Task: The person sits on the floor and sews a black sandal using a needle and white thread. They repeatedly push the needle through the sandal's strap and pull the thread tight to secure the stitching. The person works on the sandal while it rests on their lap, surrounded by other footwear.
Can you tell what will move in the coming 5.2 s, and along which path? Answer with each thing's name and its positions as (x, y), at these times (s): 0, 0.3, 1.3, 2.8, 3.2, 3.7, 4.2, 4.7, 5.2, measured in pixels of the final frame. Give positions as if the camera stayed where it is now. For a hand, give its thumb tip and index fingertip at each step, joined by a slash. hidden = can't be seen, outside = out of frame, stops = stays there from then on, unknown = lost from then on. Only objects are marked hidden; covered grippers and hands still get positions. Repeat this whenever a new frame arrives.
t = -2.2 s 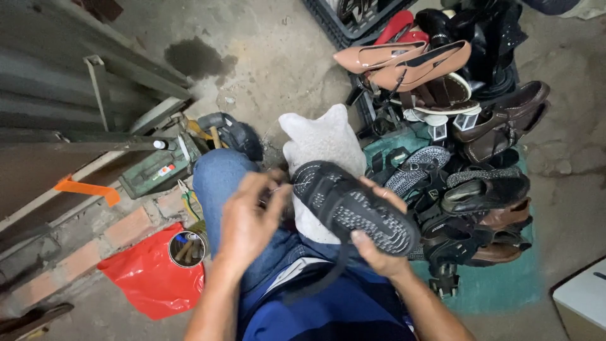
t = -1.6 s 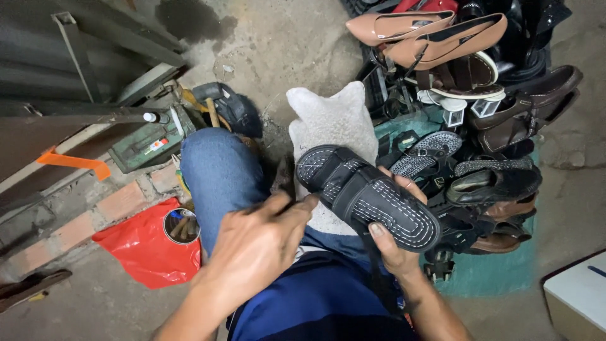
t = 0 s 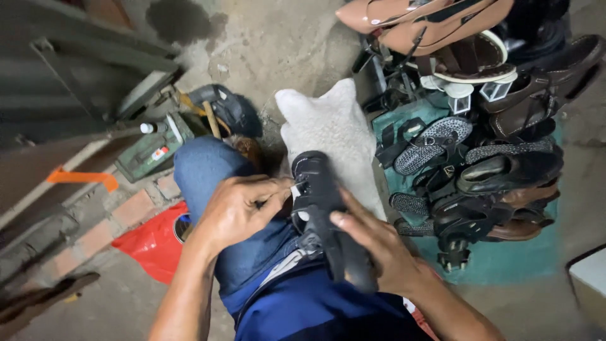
black sandal with white stitching: (329, 218) (320, 224) (279, 238) (290, 219) (285, 222) (284, 220) (288, 223) (287, 222) (322, 213)
sewing awl needle: (273, 196) (272, 193) (245, 212) (217, 240) (226, 231) (251, 256) (252, 236) (243, 245) (274, 184)
white thread: hidden hidden (289, 196) (285, 195) (249, 208) (257, 226) (269, 222) (289, 207) (309, 191)
left hand: (286, 194)/(293, 190) (288, 193)/(295, 185) (251, 210)/(250, 201) (234, 236)/(217, 247) (247, 224)/(240, 213) (259, 250)/(259, 257) (276, 227)/(268, 233) (267, 231)/(269, 225) (289, 184)/(283, 147)
right hand: (335, 257)/(339, 216) (320, 266)/(311, 227) (313, 226)/(307, 222) (336, 225)/(321, 217) (351, 285)/(349, 286) (286, 249)/(282, 208) (337, 240)/(339, 223) (268, 233)/(270, 230) (344, 218)/(333, 215)

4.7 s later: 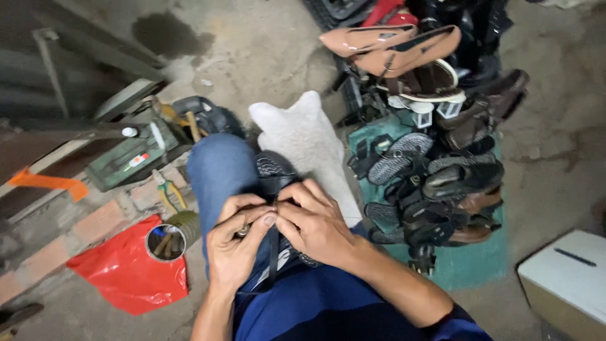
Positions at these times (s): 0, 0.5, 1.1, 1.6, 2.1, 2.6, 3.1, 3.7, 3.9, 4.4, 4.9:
black sandal with white stitching: (287, 208) (317, 200) (314, 199) (314, 201) (313, 207) (308, 211) (292, 205) (293, 206) (287, 208) (273, 223) (281, 223)
sewing awl needle: (248, 227) (274, 173) (279, 174) (279, 182) (274, 180) (268, 185) (230, 205) (210, 230) (191, 220) (231, 229) (229, 238)
white thread: (272, 195) (311, 172) hidden hidden hidden hidden hidden hidden (266, 195) (273, 186) (312, 175)
left hand: (271, 213)/(273, 208) (290, 172)/(282, 140) (282, 179)/(299, 166) (285, 187)/(302, 170) (288, 187)/(292, 192) (276, 194)/(281, 194) (251, 193)/(262, 191) (236, 225)/(242, 213) (203, 218)/(209, 209) (230, 235)/(234, 222) (242, 235)/(246, 222)
right hand: (273, 214)/(274, 212) (342, 197)/(331, 197) (323, 215)/(316, 190) (318, 205)/(312, 196) (311, 205)/(313, 205) (303, 208)/(304, 204) (296, 229)/(294, 211) (311, 245)/(325, 198) (306, 254)/(309, 204) (292, 213)/(292, 191) (442, 156)/(429, 173)

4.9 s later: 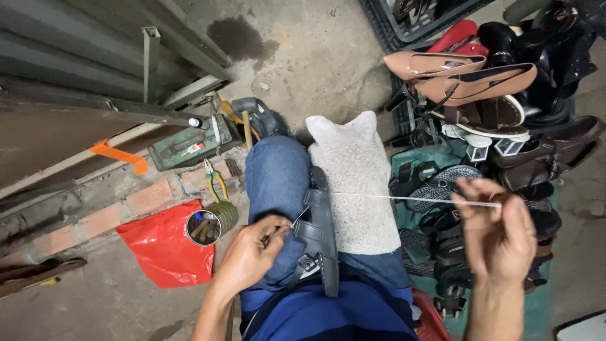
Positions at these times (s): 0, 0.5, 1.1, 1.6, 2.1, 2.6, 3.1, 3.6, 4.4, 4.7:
black sandal with white stitching: (321, 232) (321, 232) (370, 208) (379, 206) (384, 202) (385, 202) (387, 210) (354, 224) (316, 244) (315, 245)
sewing awl needle: (273, 236) (276, 224) (281, 209) (323, 211) (327, 205) (328, 203) (324, 200) (306, 193) (288, 217) (287, 218)
white thread: (388, 197) (364, 197) (305, 190) (305, 190) (305, 190) (305, 190) (305, 190) (305, 190) (305, 190) (389, 188)
left hand: (285, 235)/(290, 224) (275, 232)/(286, 223) (284, 231)/(284, 204) (323, 228)/(336, 204) (327, 219)/(338, 196) (335, 221)/(341, 193) (332, 210)/(339, 201) (317, 196)/(323, 191) (303, 214)/(296, 220) (298, 214)/(286, 223)
right hand: (510, 198)/(493, 213) (432, 206)/(434, 221) (378, 247)/(405, 199) (411, 238)/(411, 225) (417, 231)/(404, 244) (420, 231)/(415, 221) (396, 241)/(405, 214) (347, 274)/(365, 216) (421, 198)/(427, 179) (357, 215)/(352, 209)

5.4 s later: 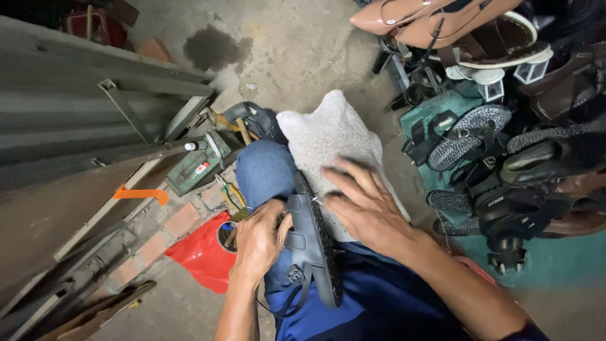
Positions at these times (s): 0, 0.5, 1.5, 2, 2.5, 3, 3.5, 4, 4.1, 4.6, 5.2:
black sandal with white stitching: (312, 239) (314, 234) (307, 232) (329, 215) (346, 200) (348, 200) (351, 198) (349, 205) (348, 205) (321, 198) (290, 216)
sewing awl needle: (281, 218) (282, 213) (251, 239) (282, 236) (300, 220) (303, 211) (288, 217) (309, 211) (312, 210) (239, 228) (190, 228)
white thread: (316, 200) (319, 196) (269, 208) (256, 213) (264, 212) (267, 210) (287, 207) (293, 201) (293, 202) (267, 205) (270, 192)
left hand: (292, 215)/(282, 219) (299, 210)/(287, 213) (266, 227)/(270, 229) (285, 227)/(284, 242) (305, 217)/(300, 216) (306, 209)/(304, 207) (299, 212)/(303, 217) (313, 212)/(313, 206) (317, 211)/(316, 200) (241, 227)/(254, 236) (186, 222)/(195, 230)
right hand: (329, 207)/(327, 207) (327, 203)/(316, 187) (338, 296)/(345, 280) (345, 253)/(343, 197) (382, 228)/(397, 242) (388, 230)/(402, 248) (392, 225)/(406, 242) (384, 235)/(392, 236) (385, 235)/(393, 239) (340, 229)/(359, 218) (403, 192)/(410, 169)

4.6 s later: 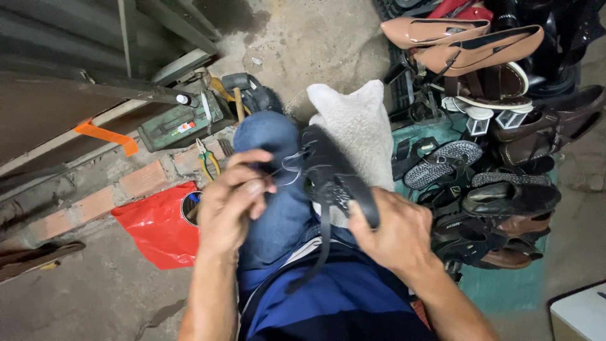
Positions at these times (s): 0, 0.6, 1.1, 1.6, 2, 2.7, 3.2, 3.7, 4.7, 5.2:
black sandal with white stitching: (337, 176) (301, 188) (369, 166) (375, 164) (377, 166) (361, 182) (329, 185) (302, 198) (302, 197) (289, 200)
sewing awl needle: (256, 185) (191, 175) (269, 187) (321, 176) (321, 173) (297, 172) (278, 170) (277, 169) (271, 169) (232, 195)
white thread: (290, 168) (283, 160) (281, 154) (281, 154) (281, 154) (281, 154) (281, 154) (281, 154) (333, 160) (312, 171)
left hand: (260, 183)/(268, 196) (189, 168)/(196, 180) (269, 209)/(274, 191) (328, 186)/(335, 177) (329, 185)/(338, 169) (306, 178)/(311, 180) (293, 169)/(298, 164) (284, 171)/(291, 171) (281, 178)/(280, 176) (245, 194)/(219, 210)
right hand: (351, 209)/(368, 204) (405, 191)/(417, 171) (374, 188)/(393, 146) (397, 189)/(407, 146) (397, 191)/(407, 147) (363, 212)/(375, 174) (331, 218)/(336, 172) (359, 165)/(360, 154) (342, 166)/(333, 168) (347, 185)/(342, 176)

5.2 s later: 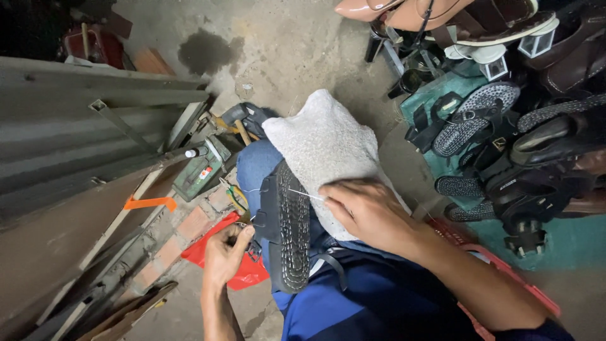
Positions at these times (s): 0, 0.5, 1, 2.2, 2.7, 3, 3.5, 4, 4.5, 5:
black sandal with white stitching: (287, 225) (293, 221) (326, 191) (318, 201) (326, 198) (313, 202) (324, 214) (298, 219) (375, 162) (369, 165)
sewing awl needle: (241, 232) (264, 219) (257, 229) (273, 214) (280, 201) (224, 253) (223, 252) (220, 237) (293, 215) (303, 207)
white thread: (299, 192) (258, 193) (272, 196) (268, 196) (281, 187) (257, 217) (316, 187) (272, 199) stops
left hand: (252, 227)/(233, 249) (290, 220)/(272, 223) (273, 220)/(271, 223) (275, 205)/(279, 202) (284, 199)/(286, 195) (220, 256)/(232, 260) (230, 239)/(236, 244) (230, 243)/(226, 222) (301, 230)/(304, 203) (312, 223)/(313, 191)
right hand: (326, 203)/(319, 196) (338, 277)/(339, 242) (359, 193)/(341, 175) (328, 197)/(320, 187) (348, 194)/(337, 186) (326, 226)/(324, 186) (462, 109)/(476, 142) (307, 250)/(307, 210) (419, 164)/(416, 173) (410, 175)/(402, 182)

